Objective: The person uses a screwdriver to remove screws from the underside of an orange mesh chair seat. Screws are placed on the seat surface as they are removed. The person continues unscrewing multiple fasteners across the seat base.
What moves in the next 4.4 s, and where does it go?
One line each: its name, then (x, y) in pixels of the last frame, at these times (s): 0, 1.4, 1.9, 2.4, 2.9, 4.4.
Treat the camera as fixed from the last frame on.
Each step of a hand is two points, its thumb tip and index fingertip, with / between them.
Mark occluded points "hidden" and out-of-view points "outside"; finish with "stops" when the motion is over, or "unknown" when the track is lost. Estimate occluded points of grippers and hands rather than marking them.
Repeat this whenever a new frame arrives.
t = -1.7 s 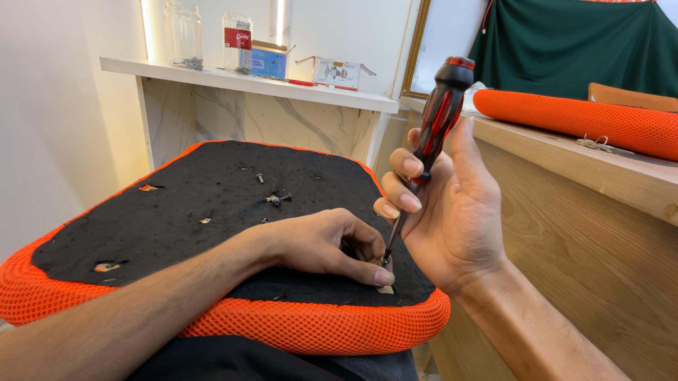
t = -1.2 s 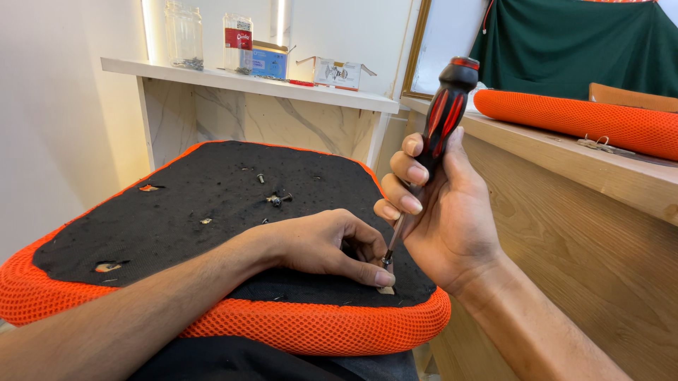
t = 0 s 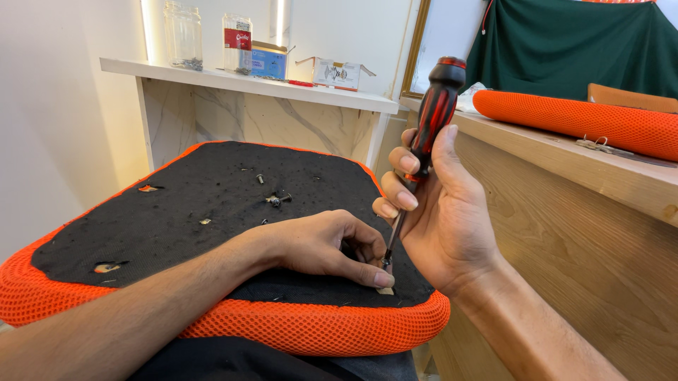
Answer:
red and black screwdriver: (422, 153) (423, 156) (427, 159) (450, 173) (480, 221) (379, 228)
long dark screw: (385, 267) (386, 270) (384, 273) (382, 258) (376, 237) (254, 201)
left hand: (385, 285)/(373, 283) (385, 289)/(376, 283) (383, 293)/(370, 283) (381, 277)/(377, 271) (370, 241)/(371, 238) (187, 198)/(159, 173)
right hand: (459, 128)/(410, 143) (460, 124)/(410, 139) (468, 124)/(412, 138) (491, 150)/(450, 140) (526, 210)/(485, 201) (376, 192)/(362, 214)

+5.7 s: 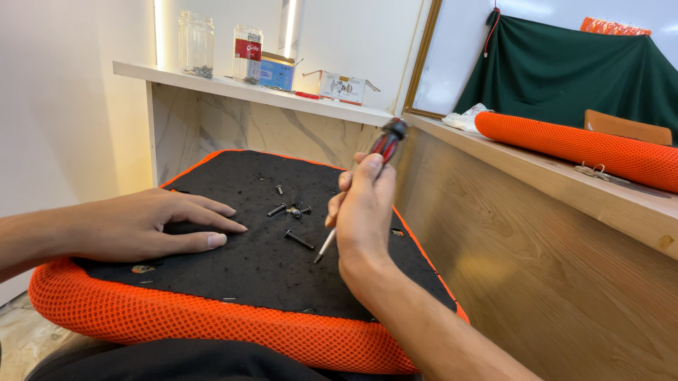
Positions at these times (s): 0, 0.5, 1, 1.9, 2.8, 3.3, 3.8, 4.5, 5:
red and black screwdriver: (358, 185) (265, 152) (246, 147) (253, 146) (247, 153) (249, 155) stops
left hand: (215, 242)/(236, 233) (225, 233)/(234, 225) (233, 228)/(222, 214) (234, 231)/(225, 221) (225, 234)/(237, 227) (212, 228)/(234, 226) (210, 225)/(233, 220) (214, 229)/(233, 228) (216, 228)/(231, 226)
right hand: (377, 156)/(354, 160) (269, 130)/(259, 124) (244, 125)/(229, 126) (251, 129)/(233, 129) (273, 128)/(235, 136) (272, 128)/(234, 136) (271, 127)/(246, 144) (287, 127)/(239, 140) (269, 128)/(248, 145)

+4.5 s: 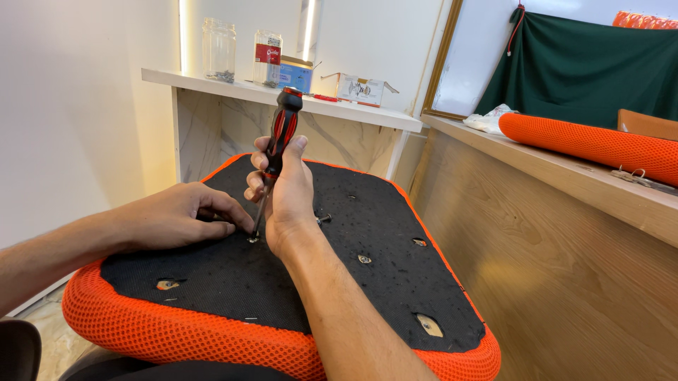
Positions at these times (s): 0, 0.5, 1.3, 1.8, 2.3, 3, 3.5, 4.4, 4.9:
red and black screwdriver: (273, 161) (271, 160) (260, 157) (262, 160) (264, 159) (261, 160) (263, 162) (249, 159) (266, 161)
left hand: (233, 232)/(252, 231) (235, 232)/(249, 229) (236, 237)/(242, 231) (223, 234)/(239, 228) (223, 234)/(238, 231) (224, 235)/(240, 232) (225, 236)/(242, 233) (233, 239)/(244, 234) (236, 240)/(249, 223)
right hand: (306, 130)/(258, 143) (288, 131)/(267, 148) (294, 127)/(243, 141) (284, 125)/(261, 144) (296, 128)/(247, 141) (293, 128)/(257, 152) (293, 130)/(254, 145) (272, 125)/(241, 141) (296, 128)/(250, 139)

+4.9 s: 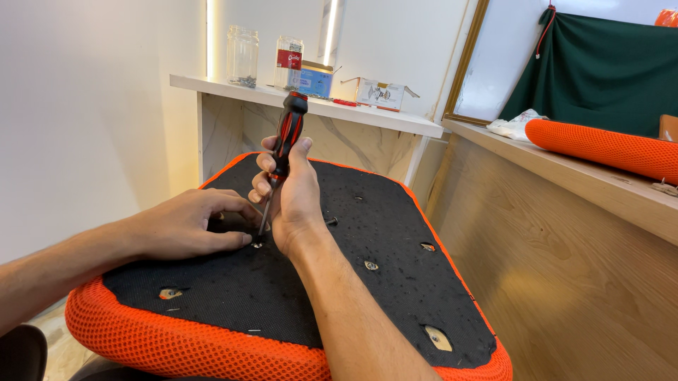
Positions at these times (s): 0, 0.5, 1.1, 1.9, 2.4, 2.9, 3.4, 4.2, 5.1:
red and black screwdriver: (280, 164) (278, 163) (279, 162) (284, 164) (286, 165) (291, 168) (291, 168) (295, 171) (285, 165)
left hand: (248, 244)/(262, 226) (258, 237)/(267, 221) stops
right hand: (311, 131)/(265, 142) (310, 131)/(271, 143) (310, 128)/(278, 145) (325, 131)/(278, 142) (322, 129)/(276, 142) (325, 131)/(291, 144) (332, 131)/(286, 142) (346, 138)/(303, 151) (324, 129)/(275, 143)

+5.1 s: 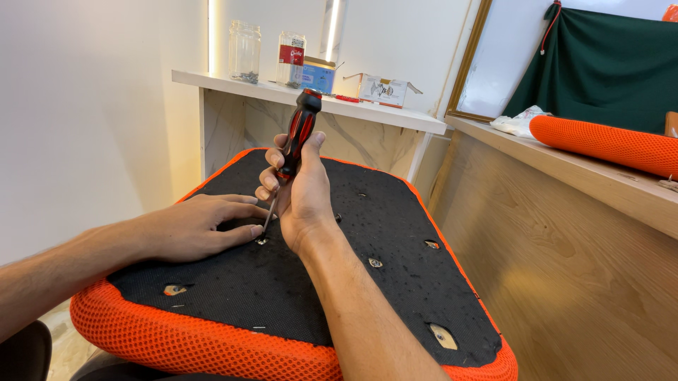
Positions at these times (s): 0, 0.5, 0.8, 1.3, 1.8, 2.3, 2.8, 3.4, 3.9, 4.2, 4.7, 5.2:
right hand: (327, 125)/(277, 139) (309, 125)/(284, 146) (316, 125)/(284, 147) (333, 135)/(285, 146) (326, 130)/(281, 145) (323, 128)/(283, 147) (326, 124)/(277, 143) (322, 128)/(274, 141) (333, 133)/(284, 147) (327, 135)/(279, 146) (325, 130)/(285, 145) (334, 134)/(288, 146)

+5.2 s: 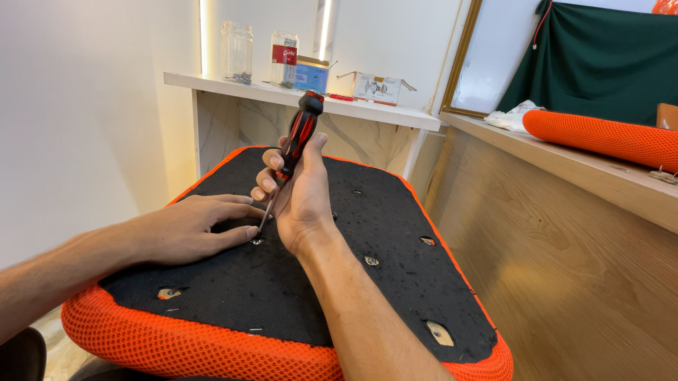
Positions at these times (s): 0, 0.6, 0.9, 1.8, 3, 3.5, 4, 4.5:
left hand: (257, 234)/(268, 219) (257, 234)/(270, 219) (258, 235)/(269, 220) (258, 235)/(268, 220) (258, 234)/(269, 220) (258, 235)/(268, 220) (248, 240)/(258, 230) (246, 240)/(257, 232)

